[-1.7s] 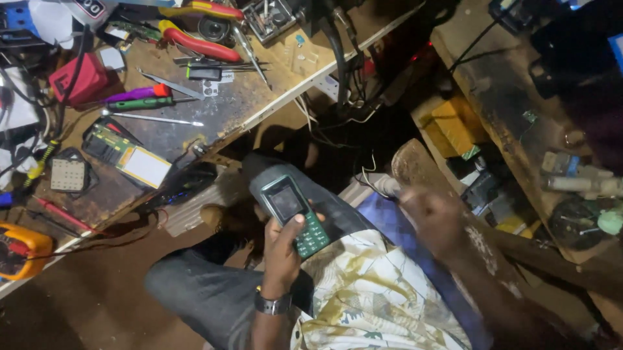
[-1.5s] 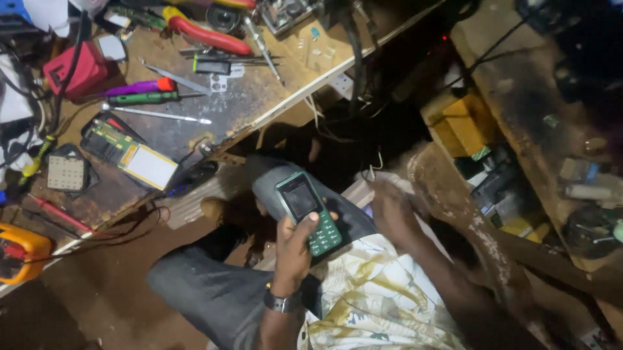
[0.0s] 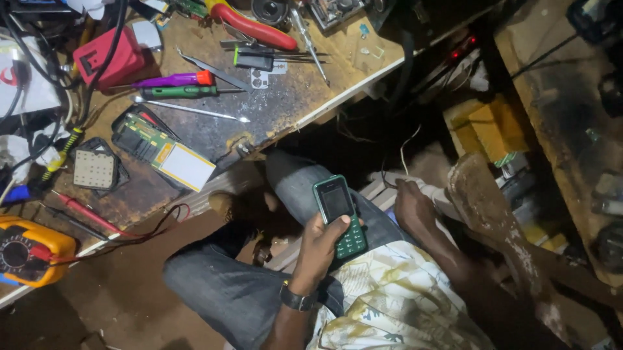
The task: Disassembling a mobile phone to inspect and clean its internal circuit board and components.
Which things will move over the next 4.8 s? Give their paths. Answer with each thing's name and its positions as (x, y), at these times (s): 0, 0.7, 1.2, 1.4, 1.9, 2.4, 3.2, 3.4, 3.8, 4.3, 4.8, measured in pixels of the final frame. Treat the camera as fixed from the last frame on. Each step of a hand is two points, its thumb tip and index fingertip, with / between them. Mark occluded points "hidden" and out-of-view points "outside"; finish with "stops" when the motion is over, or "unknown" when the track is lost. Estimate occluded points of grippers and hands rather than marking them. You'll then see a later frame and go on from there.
green keypad phone: (340, 216) (402, 222) (368, 210) (360, 219) (295, 222) (304, 189) (292, 197) (283, 213) (277, 217) (292, 221) (341, 231)
white charging cable: (404, 160) (450, 171) (563, 271) (477, 211) (443, 267) (442, 316) (405, 340) outside (405, 348) (385, 318) outside
left hand: (352, 215)/(353, 212) (423, 223)/(398, 220) (374, 206)/(387, 200) (370, 213)/(362, 220) (290, 215)/(309, 191) (285, 178)/(316, 158) (277, 192)/(298, 175) (272, 213)/(292, 193) (273, 224)/(283, 195) (280, 228)/(292, 198) (349, 243)/(364, 201)
right hand: (402, 195)/(397, 182) (428, 227)/(415, 218) (575, 265)/(539, 257) (490, 203)/(484, 177) (421, 203)/(410, 187) (379, 249)/(378, 230) (358, 258)/(366, 258) (358, 264)/(369, 262) (353, 261)/(363, 262) (355, 251)/(365, 230) (360, 263)/(330, 225)

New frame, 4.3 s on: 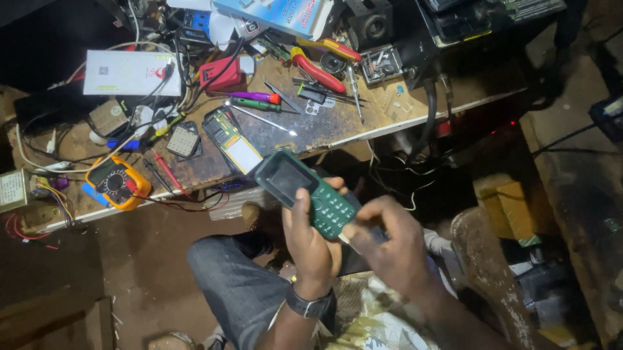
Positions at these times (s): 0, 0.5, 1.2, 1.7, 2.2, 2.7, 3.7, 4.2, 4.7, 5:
green keypad phone: (308, 193) (340, 207) (353, 215) (339, 220) (351, 218) (360, 213) hidden hidden hidden hidden
white charging cable: (347, 238) (361, 273) (382, 300) outside outside outside (412, 194) (402, 182) (364, 199) (364, 199)
left hand: (298, 192)/(312, 180) (342, 211)/(362, 193) (299, 236)/(309, 234) (288, 246)/(299, 244) (296, 248)/(307, 246) (296, 249)/(306, 248) (281, 228)/(290, 227) (272, 220)/(283, 221) (266, 223)/(276, 222) (234, 199)/(240, 189)
right hand: (347, 228)/(359, 220) (347, 229)/(334, 208) (354, 227)/(352, 218) (342, 235)/(338, 225) (354, 235)/(350, 227) (364, 230)/(362, 221) (357, 157)/(368, 140) (361, 152)/(367, 138) (358, 176)/(360, 172) (326, 176)/(323, 173)

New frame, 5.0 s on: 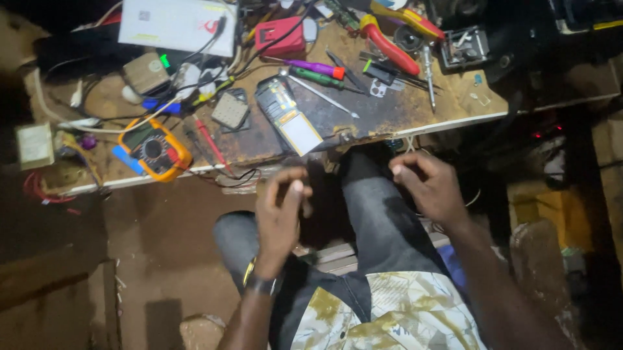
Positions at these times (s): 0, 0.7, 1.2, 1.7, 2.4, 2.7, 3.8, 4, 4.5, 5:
opened phone with exposed circuit board and screen: (290, 119) (279, 110) (283, 132) (265, 180) (282, 186) (282, 187) (298, 208) (299, 208) (300, 208) (307, 216)
metal pry tool: (320, 94) (320, 94) (320, 94) (320, 94) (308, 90) (330, 104) (328, 167) (329, 171) (328, 174) hidden
left hand: (296, 184)/(302, 174) (276, 175)/(263, 145) (257, 171)/(277, 159) (237, 179)/(266, 162) (247, 181)/(289, 160) (246, 181)/(289, 158) (279, 194)/(298, 154) (280, 193)/(300, 154) (282, 191)/(302, 156) (300, 194)/(303, 161)
right hand: (395, 169)/(390, 165) (277, 138)/(290, 102) (281, 159)/(296, 116) (263, 207)/(269, 166) (326, 108)/(326, 95) (345, 114)/(343, 100) (297, 174)/(285, 169) (298, 177)/(288, 171) (299, 179)/(288, 175) (280, 189)/(271, 176)

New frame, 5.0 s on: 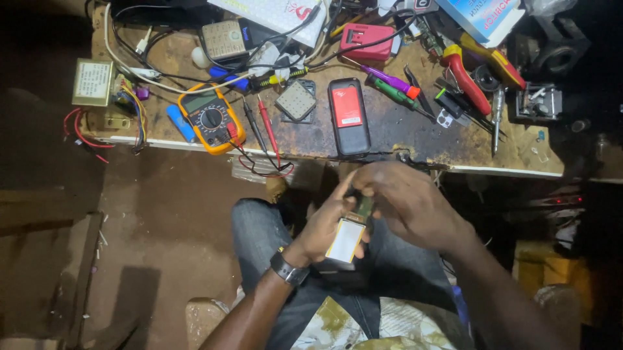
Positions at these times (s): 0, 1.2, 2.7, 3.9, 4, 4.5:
opened phone with exposed circuit board and screen: (349, 226) (345, 208) (345, 206) (335, 198) (335, 197) (327, 194)
metal pry tool: hidden (423, 156) (370, 266) (423, 236) (419, 235) (389, 237)
left hand: (354, 203)/(359, 170) (330, 185)/(368, 192) (322, 178)/(363, 191) (310, 176)/(352, 164) (309, 175)/(350, 163) (303, 176)/(342, 178)
right hand: (367, 199)/(357, 182) (408, 162)/(404, 148) (362, 253)/(357, 234) (397, 232)/(387, 232) (393, 231)/(383, 233) (370, 233)/(367, 228)

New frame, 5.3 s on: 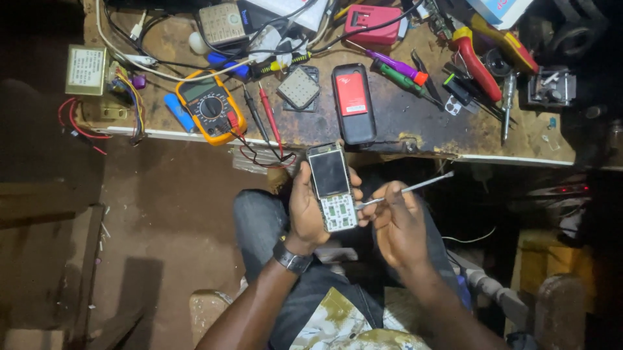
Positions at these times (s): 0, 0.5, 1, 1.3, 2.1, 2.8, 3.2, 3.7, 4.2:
opened phone with exposed circuit board and screen: (332, 188) (322, 183) (315, 181) (314, 183) (292, 177) (294, 179) (306, 179) (310, 179) (311, 180)
metal pry tool: (405, 190) (423, 201) (389, 238) (389, 232) (335, 274) (342, 271) (390, 255) (403, 239) (399, 246)
left hand: (306, 163)/(361, 177) (289, 163)/(336, 144) (280, 164)/(327, 144) (280, 167)/(330, 149) (253, 173)/(294, 147) (252, 172)/(296, 144) (263, 165)/(317, 136) (271, 163)/(327, 138) (275, 161)/(328, 141)
right hand: (394, 186)/(376, 195) (407, 194)/(384, 194) (355, 227)/(344, 224) (357, 224)/(343, 224) (322, 248)/(314, 232) (323, 245)/(317, 227) (367, 240)/(348, 222) (379, 227)/(359, 210) (366, 225)/(352, 215)

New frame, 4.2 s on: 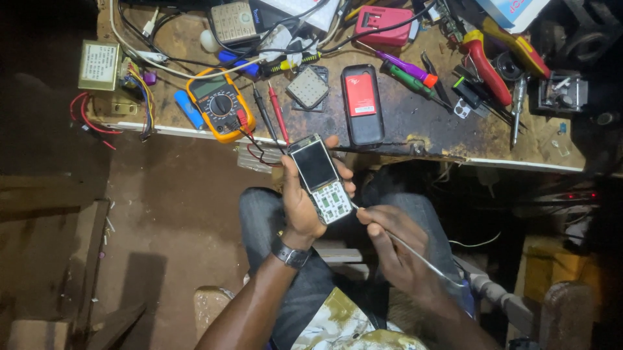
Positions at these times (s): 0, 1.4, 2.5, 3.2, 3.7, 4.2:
opened phone with exposed circuit board and screen: (319, 180) (322, 181) (329, 179) (343, 184) stops
metal pry tool: (409, 248) (404, 99) (383, 79) stops
left hand: (283, 160)/(337, 141) (291, 158)/(339, 145) (308, 175)/(328, 147) (328, 178)/(342, 143) (322, 171)/(345, 144) (318, 156)/(337, 145)
right hand: (373, 227)/(359, 216) (411, 112)/(422, 127) (320, 204)/(337, 163) (336, 205)/(353, 164) (341, 204)/(360, 155) (336, 211)/(353, 166)

